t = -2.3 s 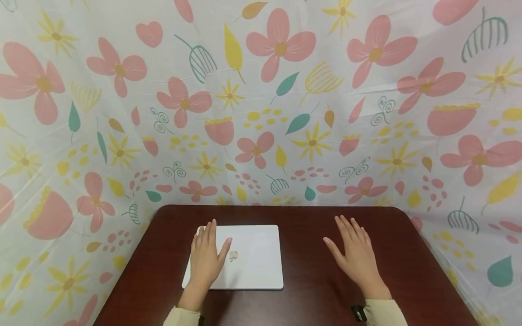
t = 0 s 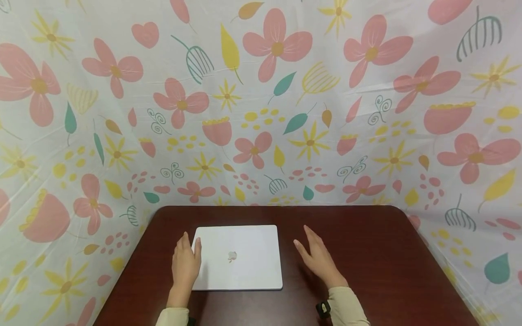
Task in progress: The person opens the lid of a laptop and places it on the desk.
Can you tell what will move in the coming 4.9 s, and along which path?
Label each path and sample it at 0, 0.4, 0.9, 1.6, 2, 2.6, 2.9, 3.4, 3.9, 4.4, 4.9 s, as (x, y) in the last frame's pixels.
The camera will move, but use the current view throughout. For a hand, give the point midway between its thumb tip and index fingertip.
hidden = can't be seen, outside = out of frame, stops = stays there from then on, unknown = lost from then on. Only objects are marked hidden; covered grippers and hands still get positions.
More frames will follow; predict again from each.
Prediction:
silver laptop: (233, 257) (233, 257) (233, 257) (233, 257) (233, 256) (233, 257) (237, 257) (246, 258) (258, 258) (267, 259) (276, 259)
left hand: (200, 236) (201, 239) (200, 247) (201, 253) (202, 253) (203, 254) (207, 255) (217, 256) (229, 257) (237, 257) (246, 259)

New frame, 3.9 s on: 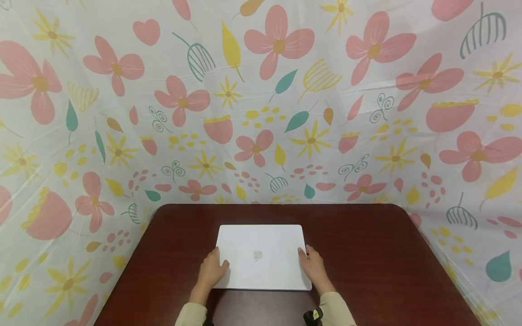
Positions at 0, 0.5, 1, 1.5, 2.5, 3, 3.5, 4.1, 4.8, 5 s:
silver laptop: (259, 256) (268, 257) (277, 257) (285, 258) stops
left hand: (230, 254) (239, 255) (248, 257) (256, 258) (255, 269) (254, 274) (253, 274) (252, 273) (248, 273) (247, 273)
right hand: (313, 247) (323, 248) (332, 249) (340, 249) (335, 263) (336, 279) (342, 282) stops

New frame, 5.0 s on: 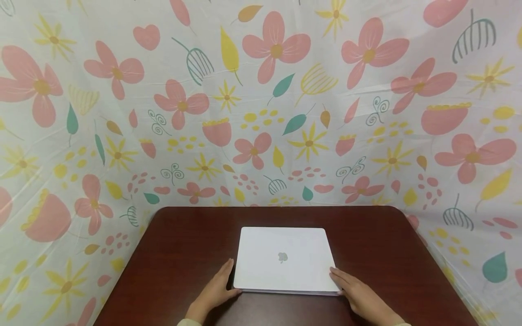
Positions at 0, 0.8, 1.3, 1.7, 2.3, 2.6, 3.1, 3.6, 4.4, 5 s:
silver laptop: (285, 259) (285, 259) (284, 258) (284, 258) (285, 258) (285, 257) (286, 255) (285, 249) (285, 241) (285, 240)
right hand: (342, 281) (345, 277) (344, 271) (346, 265) (345, 251) (344, 241) (341, 219) (341, 208) (338, 190) (334, 182)

